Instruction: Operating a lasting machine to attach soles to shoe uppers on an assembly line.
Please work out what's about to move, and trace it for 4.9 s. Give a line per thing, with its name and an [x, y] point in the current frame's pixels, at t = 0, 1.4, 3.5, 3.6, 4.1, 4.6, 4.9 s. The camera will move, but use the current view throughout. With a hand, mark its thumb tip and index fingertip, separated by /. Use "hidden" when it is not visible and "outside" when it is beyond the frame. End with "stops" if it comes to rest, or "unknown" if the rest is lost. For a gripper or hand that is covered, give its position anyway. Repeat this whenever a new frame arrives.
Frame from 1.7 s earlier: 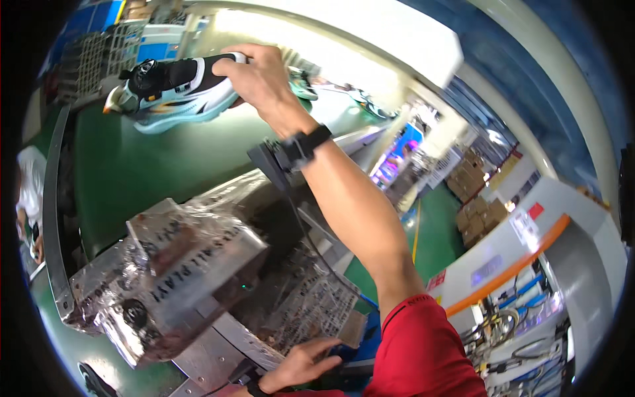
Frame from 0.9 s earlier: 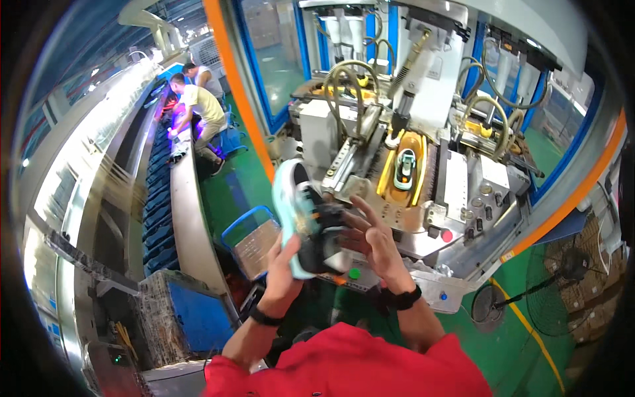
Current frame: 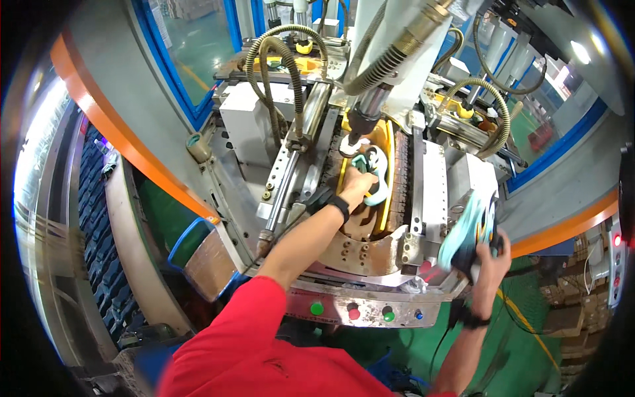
black and mint sneaker: [470, 234] [364, 177] hidden hidden hidden hidden hidden
black and mint sneaker: [371, 174] [242, 388] outside stops
black and mint sneaker: hidden hidden hidden hidden [230, 359] [451, 271] [472, 275]
black and mint sneaker: hidden hidden hidden hidden hidden [408, 193] [372, 164]
left hand: [374, 177]/[365, 172] [259, 388]/[256, 381] outside outside [226, 382]/[218, 340] [410, 215]/[393, 197] [383, 182]/[362, 164]
right hand: [480, 244]/[492, 228] [297, 284]/[294, 279] unknown

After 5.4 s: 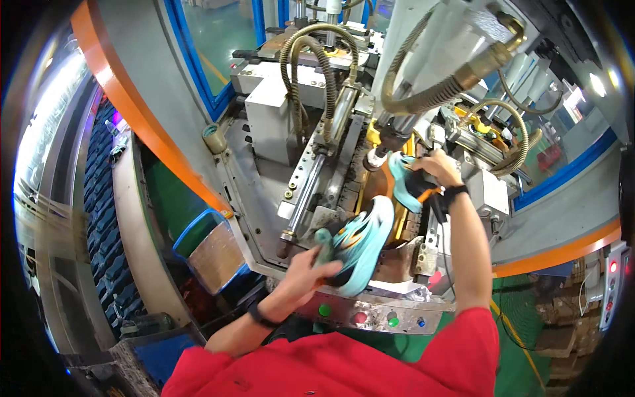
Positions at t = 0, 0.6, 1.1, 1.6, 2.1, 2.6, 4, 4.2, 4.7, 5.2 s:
black and mint sneaker: [412, 181] [377, 181] hidden hidden hidden hidden hidden hidden hidden hidden
black and mint sneaker: [357, 246] [208, 325] [248, 368] outside outside hidden hidden hidden hidden hidden
black and mint sneaker: hidden hidden hidden hidden hidden hidden [478, 296] [480, 302] [420, 186] [377, 183]
black and mint sneaker: hidden hidden hidden hidden hidden hidden [427, 191] [405, 182] [368, 247] [217, 329]
left hand: [342, 265]/[343, 251] [222, 349]/[218, 338] [256, 372]/[255, 364] outside outside outside [441, 211]/[420, 194] [416, 197]/[395, 180] [356, 264]/[358, 256] [224, 356]/[222, 344]
right hand: [422, 169]/[432, 164] [351, 211]/[353, 198] [302, 283]/[305, 281] [138, 322]/[137, 318] unknown

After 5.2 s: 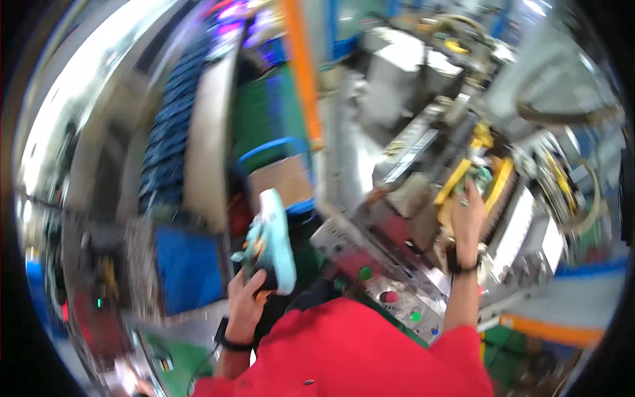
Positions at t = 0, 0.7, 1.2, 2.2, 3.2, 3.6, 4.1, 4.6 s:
black and mint sneaker: [268, 244] [246, 334] [209, 358] hidden hidden hidden hidden hidden
black and mint sneaker: hidden hidden hidden [61, 280] [482, 325] [493, 355] [508, 215] [478, 181]
black and mint sneaker: hidden hidden hidden hidden [519, 247] [490, 183] [457, 244] [273, 252]
left hand: [260, 274]/[263, 261] [251, 337]/[253, 334] [216, 356]/[215, 363] [198, 325]/[200, 317] [492, 279]/[483, 248] [486, 202]/[477, 177] [430, 252]/[431, 241] [262, 280]/[262, 264]
right hand: [460, 193]/[463, 182] [337, 215]/[335, 206] [62, 253]/[53, 264] [42, 272]/[39, 252] [475, 343]/[489, 333] [487, 371]/[502, 365] [518, 207]/[525, 210] [468, 187]/[478, 172]

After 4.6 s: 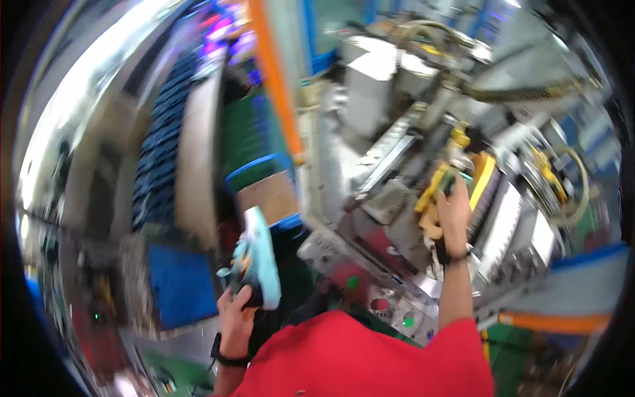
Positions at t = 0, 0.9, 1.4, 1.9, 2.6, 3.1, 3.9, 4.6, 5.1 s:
black and mint sneaker: hidden hidden hidden hidden hidden [511, 298] [471, 178] [315, 212] [249, 322]
black and mint sneaker: [254, 260] [211, 362] [195, 376] hidden hidden hidden hidden hidden [199, 380]
black and mint sneaker: hidden hidden hidden [53, 218] [64, 305] [361, 302] [507, 302] [461, 188] [461, 191]
left hand: [247, 289]/[246, 275] [220, 359]/[223, 360] [210, 369]/[206, 378] [217, 378]/[214, 386] [105, 321]/[113, 295] [352, 322]/[355, 288] [462, 192]/[453, 176] [280, 254]/[284, 237] [264, 317]/[269, 312]
right hand: [446, 189]/[456, 173] [150, 214]/[148, 206] [55, 189]/[45, 199] [62, 221]/[53, 204] [41, 252]/[40, 238] [382, 346]/[403, 299] [511, 314]/[527, 303] [470, 176]/[482, 175] [353, 263]/[352, 255]

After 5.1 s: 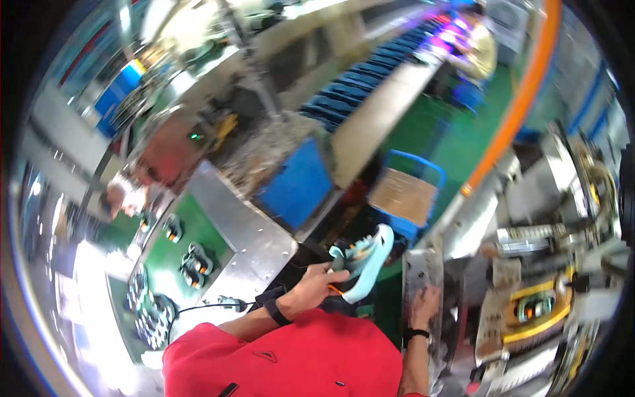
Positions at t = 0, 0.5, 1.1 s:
black and mint sneaker: [361, 264] [232, 259] [174, 219]
left hand: [347, 270]/[352, 270] [251, 267]/[255, 270] [190, 226]/[189, 229]
right hand: [424, 292]/[430, 286] [397, 180]/[399, 168] [160, 75]/[142, 90]

